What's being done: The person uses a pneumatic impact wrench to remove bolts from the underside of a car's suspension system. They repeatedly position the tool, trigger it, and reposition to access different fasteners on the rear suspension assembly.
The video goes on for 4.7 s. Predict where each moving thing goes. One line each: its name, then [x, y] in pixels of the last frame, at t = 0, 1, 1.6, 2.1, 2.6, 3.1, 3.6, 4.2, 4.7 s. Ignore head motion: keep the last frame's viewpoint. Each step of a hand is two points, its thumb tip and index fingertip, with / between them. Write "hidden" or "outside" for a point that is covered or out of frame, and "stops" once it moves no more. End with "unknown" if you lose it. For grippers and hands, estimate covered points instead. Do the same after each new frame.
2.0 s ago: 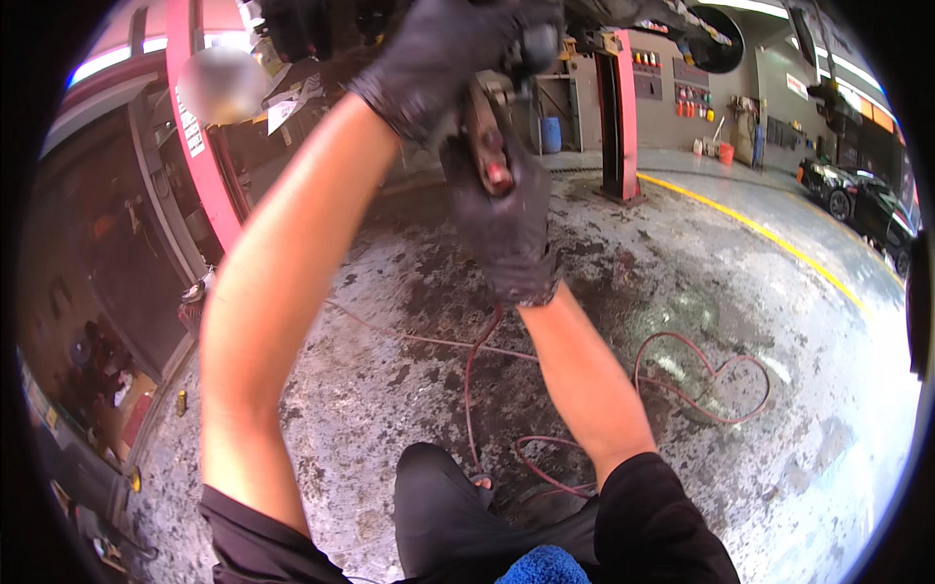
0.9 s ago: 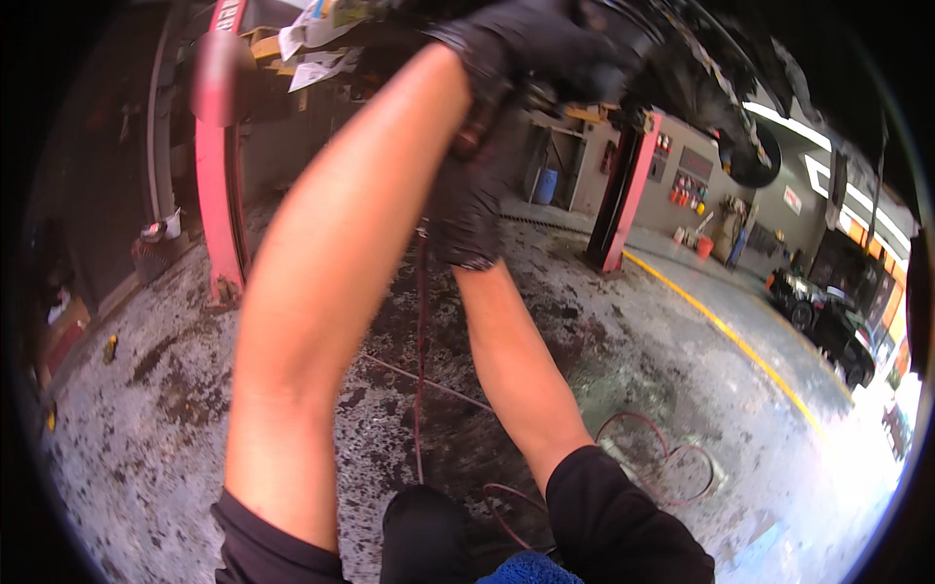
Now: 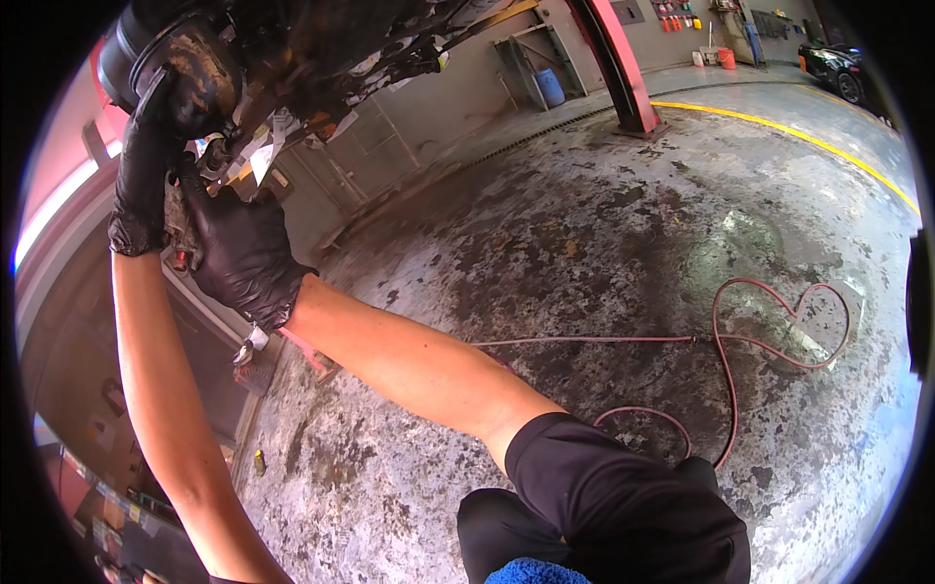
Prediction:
spray gun with black cup: [180, 197] [288, 162] [370, 35] [378, 53] outside outside outside outside outside
red air hose: [723, 365] [538, 466] [479, 409] [488, 388] [515, 396] [535, 388] [535, 389] [549, 377] [546, 380]
left hand: [178, 95]/[178, 67] [252, 32]/[248, 20] [448, 382]/[444, 374] [533, 421]/[517, 414] [547, 426]/[529, 416] [552, 425]/[534, 420] [552, 424]/[534, 419] stops
right hand: [184, 254]/[195, 147] [281, 214]/[289, 133] [350, 53]/[340, 46] [351, 79]/[342, 62] [336, 49]/[335, 30] outside outside outside outside

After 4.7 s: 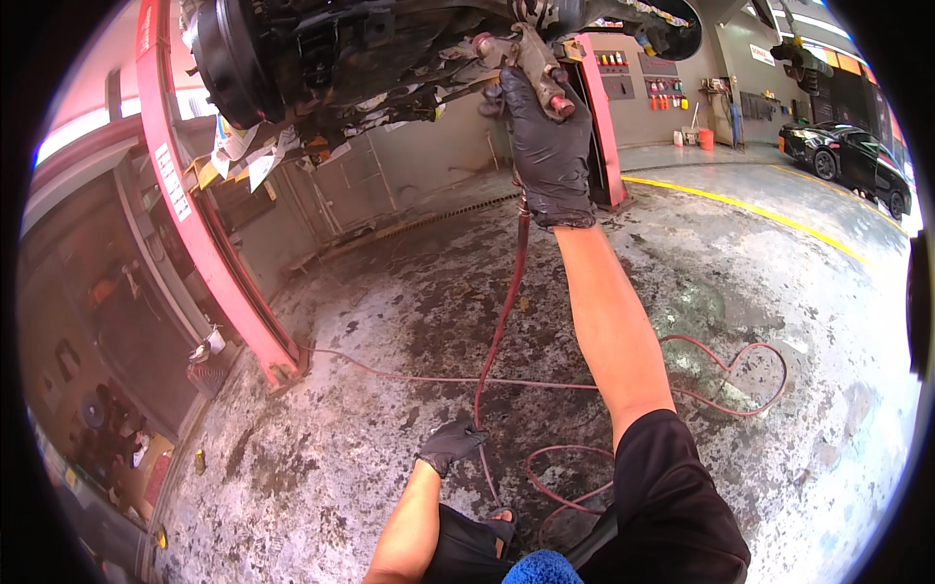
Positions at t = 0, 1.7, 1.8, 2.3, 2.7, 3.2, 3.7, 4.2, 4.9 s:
spray gun with black cup: [532, 57] [545, 78] [540, 77] [482, 96] [488, 95] [496, 92] [445, 45] [433, 43] [377, 89]
red air hose: [484, 377] [479, 382] [479, 382] [461, 380] [457, 382] [459, 382] [459, 381] [451, 377] [425, 376]
right hand: [506, 78]/[502, 57] [524, 93]/[524, 79] [515, 92]/[517, 80] [461, 116]/[454, 105] [464, 114]/[459, 105] [470, 109]/[472, 98] [424, 50]/[429, 58] [413, 45]/[420, 45] [358, 105]/[375, 79]

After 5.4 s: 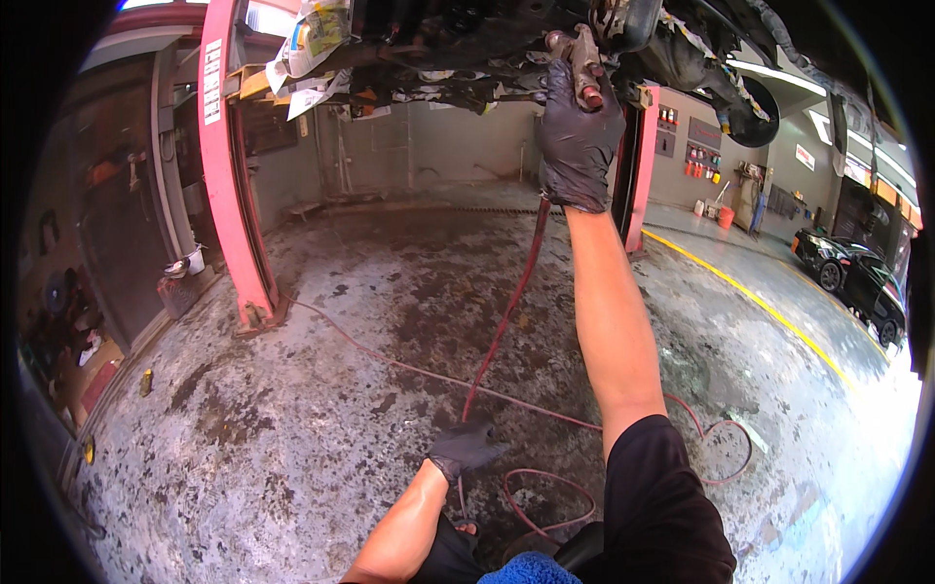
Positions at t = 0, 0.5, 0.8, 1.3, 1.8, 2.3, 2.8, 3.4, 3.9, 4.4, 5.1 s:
spray gun with black cup: [584, 55] [600, 106] [613, 116] [623, 252] [633, 392] [664, 413] [681, 381] [703, 389] [712, 387] [706, 389] [699, 393]
red air hose: [476, 383] [484, 376] [495, 380] [496, 404] [574, 484] [574, 499] [580, 503] [582, 519] [576, 522] [569, 527] [560, 516]
left hand: [508, 448]/[488, 435] [505, 452]/[484, 437] [505, 452]/[481, 439] [486, 442]/[475, 431] [600, 426]/[623, 411] [661, 444]/[672, 434] [666, 454]/[683, 453] [690, 461]/[709, 457] [702, 464]/[710, 455] [709, 464]/[707, 456] [699, 468]/[711, 455]
right hand: [553, 66]/[575, 47] [575, 117]/[585, 108] [587, 127]/[590, 119] [602, 273]/[604, 246] [606, 412]/[626, 383] [623, 435]/[633, 421] [633, 441]/[644, 433] [646, 444]/[666, 436] [652, 440]/[672, 429] [631, 444]/[656, 426] [639, 436]/[665, 422]

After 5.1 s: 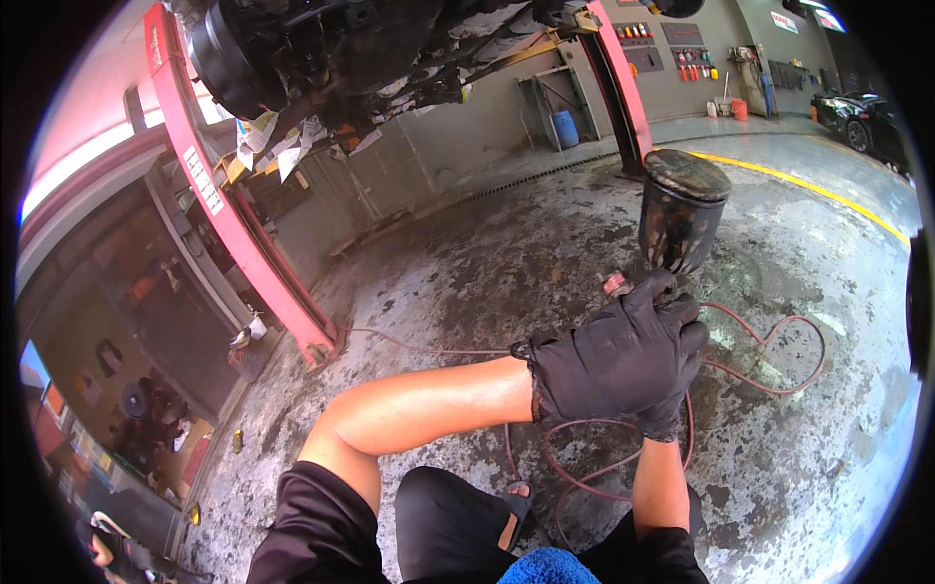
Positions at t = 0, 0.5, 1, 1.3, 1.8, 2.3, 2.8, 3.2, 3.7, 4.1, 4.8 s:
spray gun with black cup: [665, 280] [609, 151] [568, 19] [579, 18] [520, 28] [524, 48] [533, 36] outside outside outside outside
red air hose: [552, 456] [528, 461] [478, 344] [496, 344] [477, 291] [492, 244] [507, 241] [533, 251] [542, 256] [539, 253] [546, 249]
left hand: [670, 373]/[683, 353] [545, 368]/[567, 333] [511, 410]/[513, 388] [481, 379]/[483, 361] [462, 152]/[465, 131] [520, 59]/[522, 36] [541, 72]/[547, 56] [579, 41]/[587, 20] [597, 34]/[607, 19] [599, 20]/[598, 14] [518, 129]/[519, 88]
right hand: [628, 352]/[654, 329] [595, 194]/[595, 173] [558, 32]/[553, 26] [568, 31]/[561, 25] [508, 43]/[505, 35] [518, 75]/[516, 64] [538, 91]/[541, 83] [579, 52]/[599, 37] [602, 59]/[608, 42] [603, 54]/[608, 39] outside

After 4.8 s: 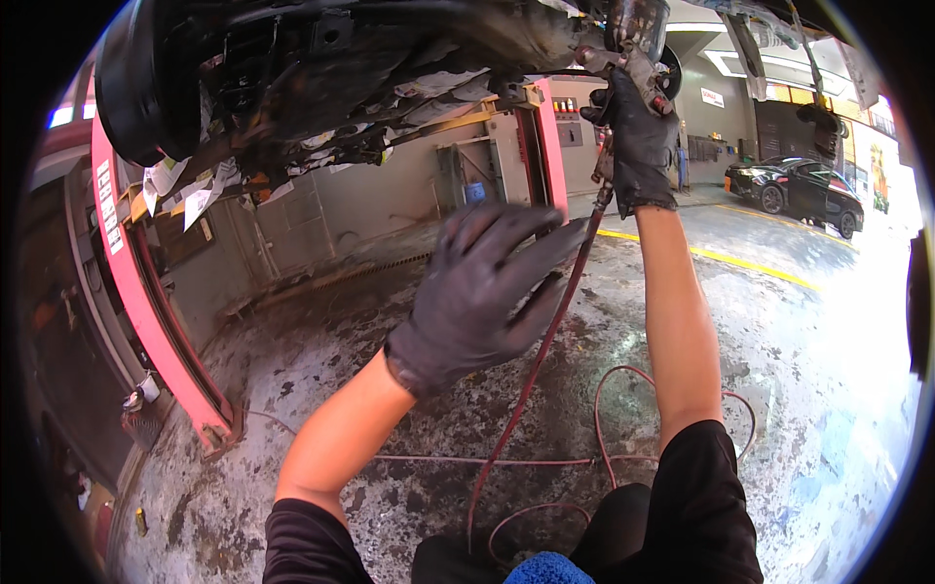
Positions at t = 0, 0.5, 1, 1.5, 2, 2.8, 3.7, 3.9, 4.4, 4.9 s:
spray gun with black cup: [636, 67] [624, 66] [602, 75] [633, 100] [599, 98] [577, 106] [555, 79] [541, 73] [596, 74] [643, 108]
red air hose: [522, 403] [534, 408] [518, 395] [550, 378] [528, 385] [509, 382] [484, 393] [470, 394] [522, 384] [594, 341]
left hand: [548, 281]/[573, 226] [427, 387]/[426, 355] [456, 487]/[454, 475] [446, 501]/[445, 496] [415, 507]/[414, 503] [354, 545]/[352, 542] outside outside [364, 535]/[363, 534] [419, 485]/[419, 483]
right hand: [618, 77]/[609, 68] [596, 73]/[597, 66] [573, 89]/[581, 89] [614, 104]/[611, 108] [571, 108]/[575, 104] [557, 114]/[561, 108] [532, 88]/[539, 85] [512, 84]/[522, 74] [570, 86]/[576, 81] [629, 117]/[627, 113]

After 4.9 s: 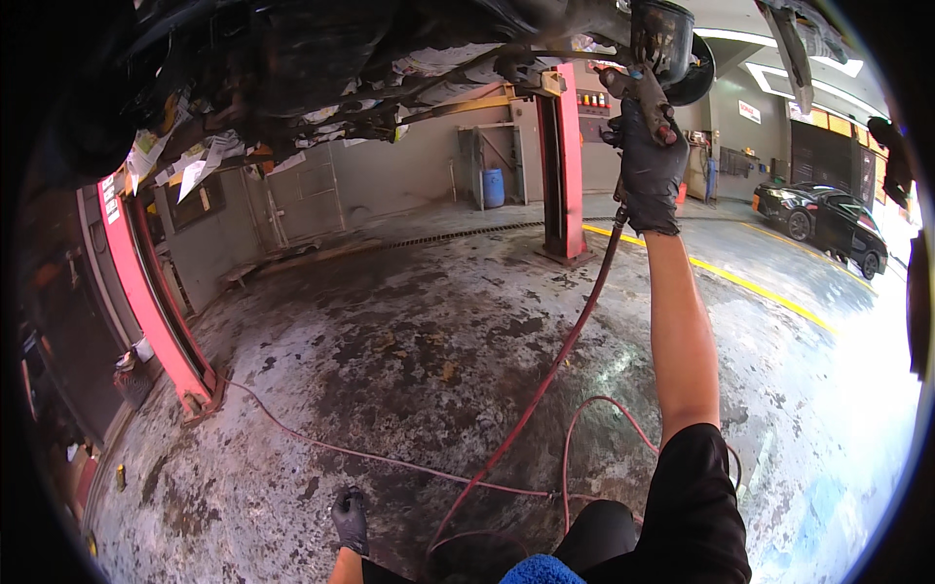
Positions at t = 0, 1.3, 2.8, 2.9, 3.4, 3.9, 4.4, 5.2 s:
spray gun with black cup: [647, 91] [658, 53] outside outside outside outside outside outside
red air hose: [536, 397] [566, 385] [512, 412] [501, 407] [487, 401] [463, 412] [448, 409] [443, 427]
left hand: [354, 494]/[355, 491] [363, 522]/[359, 520] [365, 519]/[362, 517] [365, 515]/[363, 513] [364, 511]/[358, 507] stops
right hand: [624, 101]/[625, 97] [634, 67]/[641, 61] outside outside outside outside outside outside

